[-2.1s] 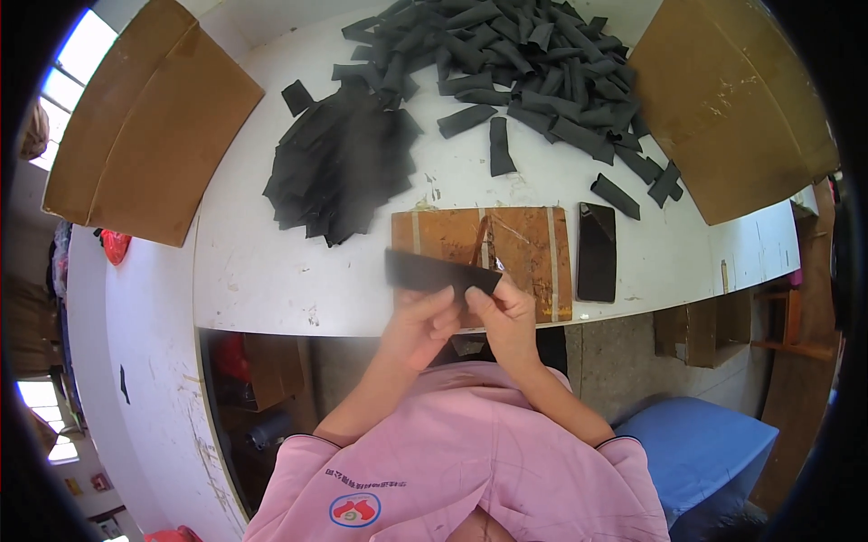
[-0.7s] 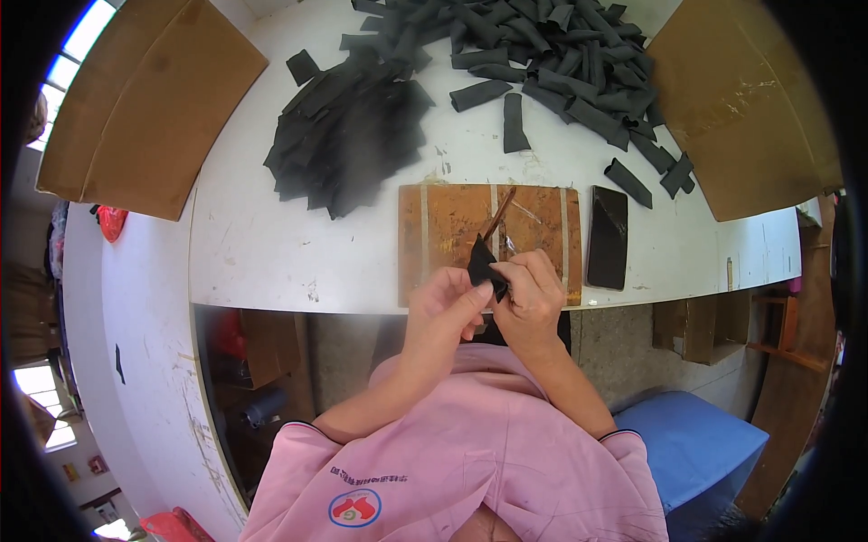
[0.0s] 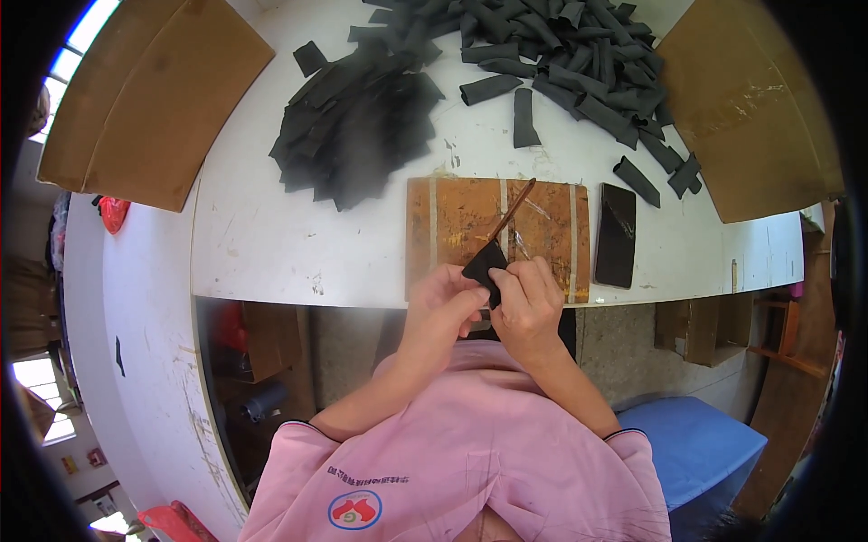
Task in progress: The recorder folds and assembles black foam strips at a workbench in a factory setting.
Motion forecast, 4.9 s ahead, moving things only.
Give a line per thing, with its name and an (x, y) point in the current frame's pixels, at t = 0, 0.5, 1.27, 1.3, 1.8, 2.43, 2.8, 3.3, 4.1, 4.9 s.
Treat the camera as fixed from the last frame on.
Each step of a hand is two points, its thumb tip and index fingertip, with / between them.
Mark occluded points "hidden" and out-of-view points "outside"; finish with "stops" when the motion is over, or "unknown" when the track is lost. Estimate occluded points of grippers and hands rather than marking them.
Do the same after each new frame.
black fabric sleeve: (486, 270) (485, 271) (483, 281) (483, 281) (486, 273) (480, 276) (478, 278) (474, 277) (468, 278) (455, 269)
left hand: (483, 287)/(478, 286) (485, 295)/(477, 293) (478, 288)/(464, 279) (479, 288)/(463, 279) (469, 291)/(466, 280) (468, 296)/(461, 283) (467, 291)/(456, 276) (463, 289)/(456, 279) (454, 292)/(452, 279) (421, 284)/(418, 286)
right hand: (502, 286)/(500, 275) (501, 287)/(500, 277) (486, 291)/(498, 289) (488, 291)/(498, 289) (499, 292)/(503, 293) (490, 291)/(495, 285) (478, 295)/(486, 287) (483, 297)/(486, 285) (483, 300)/(482, 289) (445, 303)/(457, 298)

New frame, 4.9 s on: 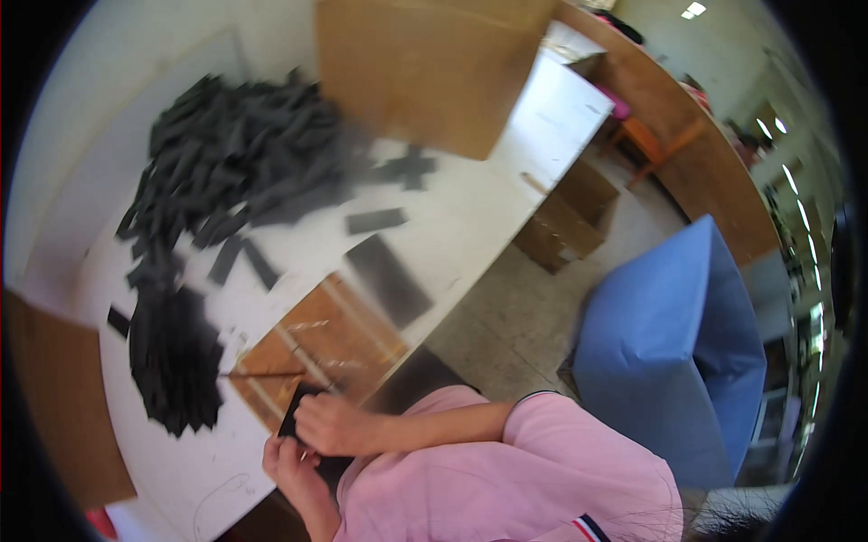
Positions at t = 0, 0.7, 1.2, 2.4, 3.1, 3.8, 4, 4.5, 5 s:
black fabric sleeve: (298, 413) (290, 421) (293, 398) (277, 387) (274, 389) (280, 400) (272, 398) (290, 413) (289, 410)
left hand: (290, 440)/(289, 443) (295, 426)/(289, 418) (295, 416)/(285, 409) (283, 421)/(274, 410) (273, 417)/(264, 414) (276, 413)/(263, 401) (284, 414)/(269, 403) (286, 424)/(269, 407) (285, 424)/(265, 403)
right hand: (312, 440)/(316, 432) (299, 438)/(299, 421) (312, 425)/(315, 416) (308, 413)/(306, 412) (292, 411)/(306, 412) (300, 419)/(313, 415) (294, 415)/(307, 409) stops

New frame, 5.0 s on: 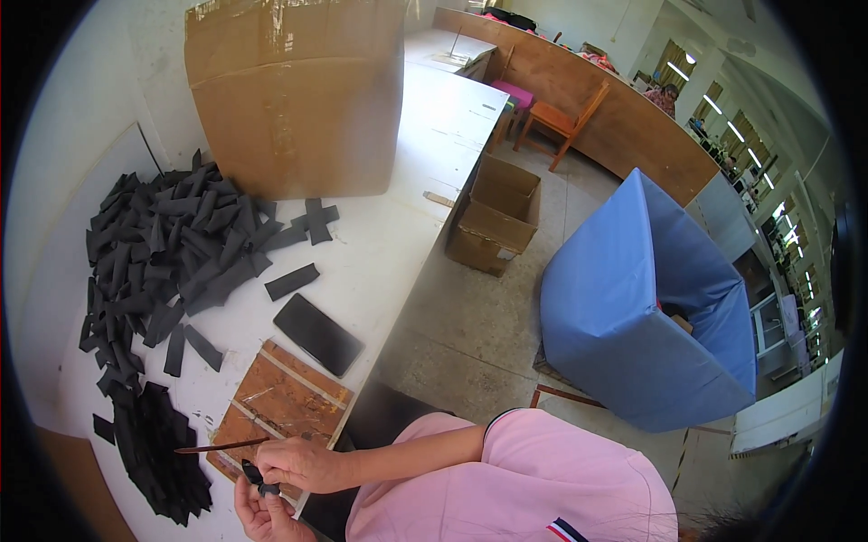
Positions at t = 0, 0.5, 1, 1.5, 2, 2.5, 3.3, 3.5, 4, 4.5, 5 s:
black fabric sleeve: (260, 478) (274, 486) (282, 517) (193, 469) (200, 462) (220, 441) (221, 441) (207, 451) (243, 433) (201, 453) (225, 446)
left hand: (262, 492)/(240, 478) (263, 491)/(252, 483) (263, 498)/(268, 493) (178, 470)/(172, 442) (191, 462)/(186, 441) (209, 454)/(200, 436) (216, 450)/(208, 438) (193, 472)/(195, 464) (244, 433)/(236, 428) (174, 471)/(176, 456) (202, 454)/(204, 445)
right hand: (268, 480)/(276, 473) (270, 473)/(276, 468) (268, 497)/(283, 498) (191, 445)/(204, 444) (199, 440)/(210, 451) (220, 430)/(234, 441) (226, 444)/(225, 424) (234, 449)/(218, 426) (254, 444)/(249, 440) (231, 454)/(235, 440) (247, 447)/(254, 439)

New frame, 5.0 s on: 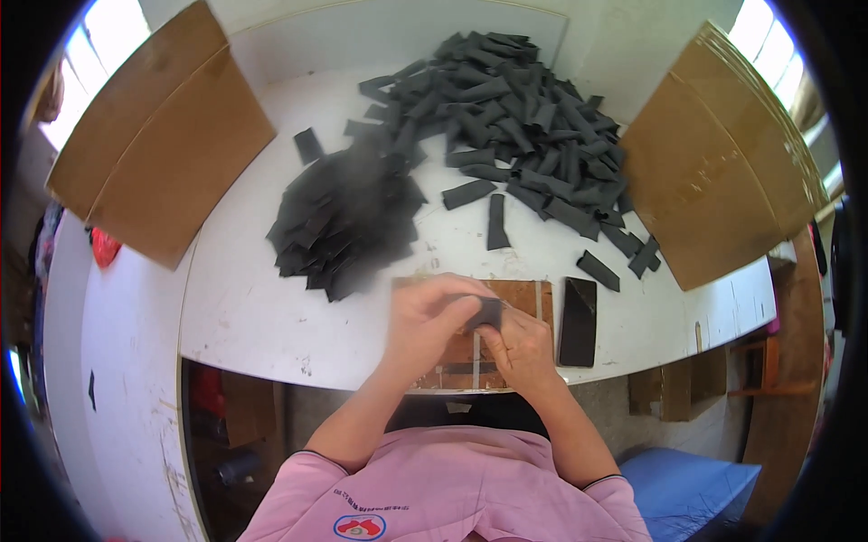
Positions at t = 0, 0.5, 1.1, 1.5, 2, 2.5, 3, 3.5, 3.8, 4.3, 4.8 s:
black fabric sleeve: (481, 313) (604, 161) hidden hidden hidden hidden hidden hidden hidden hidden hidden
black fabric sleeve: hidden hidden hidden hidden hidden hidden hidden hidden (424, 347) (479, 397) (476, 399)
bunch of flat black fabric pieces: hidden hidden (332, 245) (324, 252) (324, 239) (345, 248) (421, 295) (420, 291) (426, 293) (417, 296) (417, 296)
left hand: (477, 302)/(483, 298) (375, 298)/(370, 289) (322, 245)/(326, 239) (297, 244)/(302, 237) (295, 238)/(295, 229) (316, 269)/(320, 257) (414, 347)/(414, 323) (443, 335)/(441, 318) (409, 303)/(412, 297) (454, 388)/(456, 383) (461, 381)/(466, 374)
right hand: (481, 329)/(491, 331) (586, 198)/(557, 212) (493, 312)/(496, 312) (493, 312)/(497, 316) (494, 312)/(498, 316) (494, 311)/(498, 316) (491, 310)/(496, 314) (494, 305)/(495, 309) (504, 325)/(504, 327) (470, 398)/(475, 390) (481, 395)/(478, 392)

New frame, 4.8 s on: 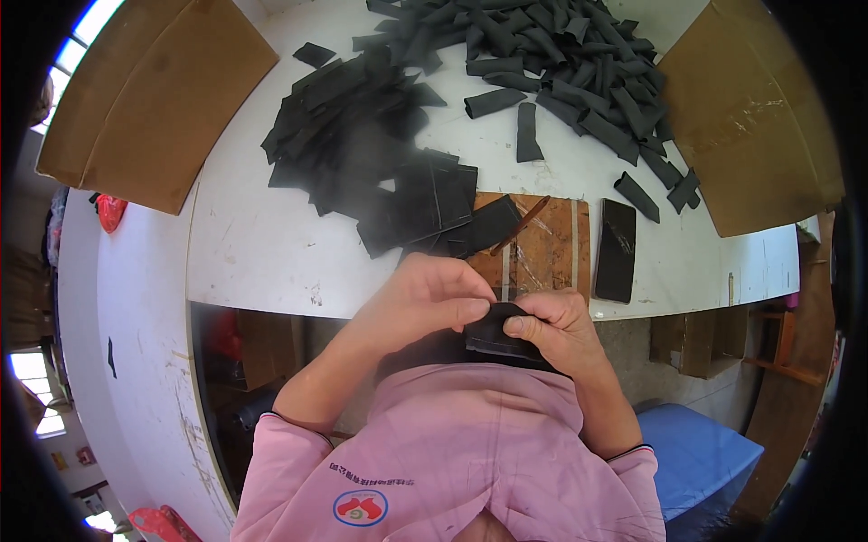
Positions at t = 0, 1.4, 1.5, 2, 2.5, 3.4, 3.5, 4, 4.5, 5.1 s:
black fabric sleeve: (502, 332) (503, 266) (503, 269) (499, 311) (512, 283) (498, 214) (505, 219) (495, 208) (519, 215) (518, 223)
left hand: (484, 309)/(491, 301) (480, 280)/(484, 259) (487, 287)/(487, 261) (478, 328)/(477, 266) (492, 289)/(484, 247) (463, 209)/(491, 185) (483, 227)/(499, 200) (468, 220)/(472, 215) (543, 243)/(546, 236) (507, 197)/(516, 191)
right hand: (507, 327)/(504, 323) (511, 284)/(506, 298) (513, 282)/(509, 295) (504, 310)/(503, 307) (530, 273)/(532, 273) (509, 203)/(509, 223) (513, 211)/(509, 229) (503, 238)/(529, 233) (516, 246)/(514, 236) (508, 242)/(524, 242)

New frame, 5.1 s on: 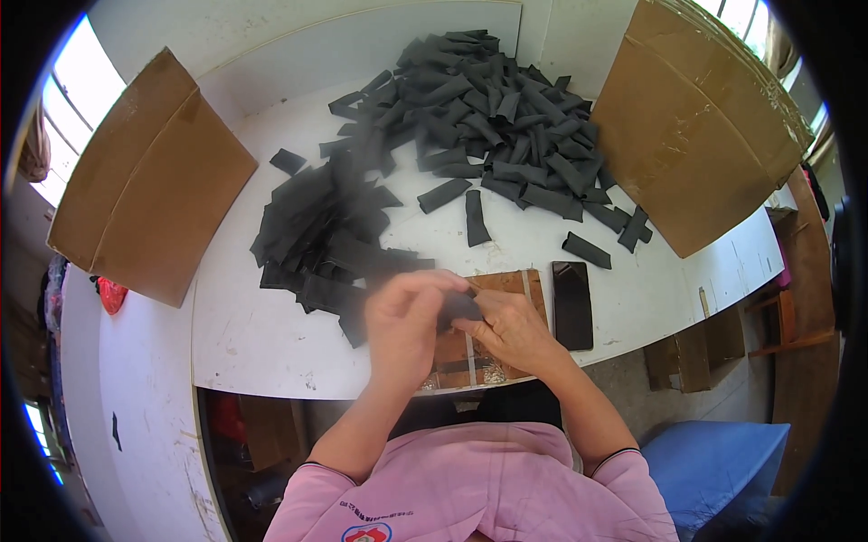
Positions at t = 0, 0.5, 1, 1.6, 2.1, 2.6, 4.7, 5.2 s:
black fabric sleeve: (458, 308) (451, 308) (593, 160) hidden hidden hidden hidden hidden
black fabric sleeve: hidden hidden (456, 301) (425, 333) (464, 360) (459, 362) (414, 360) (414, 351)
left hand: (435, 294)/(444, 286) (453, 306)/(453, 282) (448, 327)/(453, 313) (410, 321)/(411, 323) (436, 377)/(439, 359) (442, 392)/(441, 381) (395, 381)/(396, 376) (408, 362)/(406, 355)
right hand: (458, 323)/(475, 319) (468, 344)/(490, 339) (542, 195)/(525, 212) (460, 360)/(446, 356) (482, 351)/(461, 357) (478, 352)/(460, 356) (433, 391)/(444, 375) (423, 371)/(433, 371)

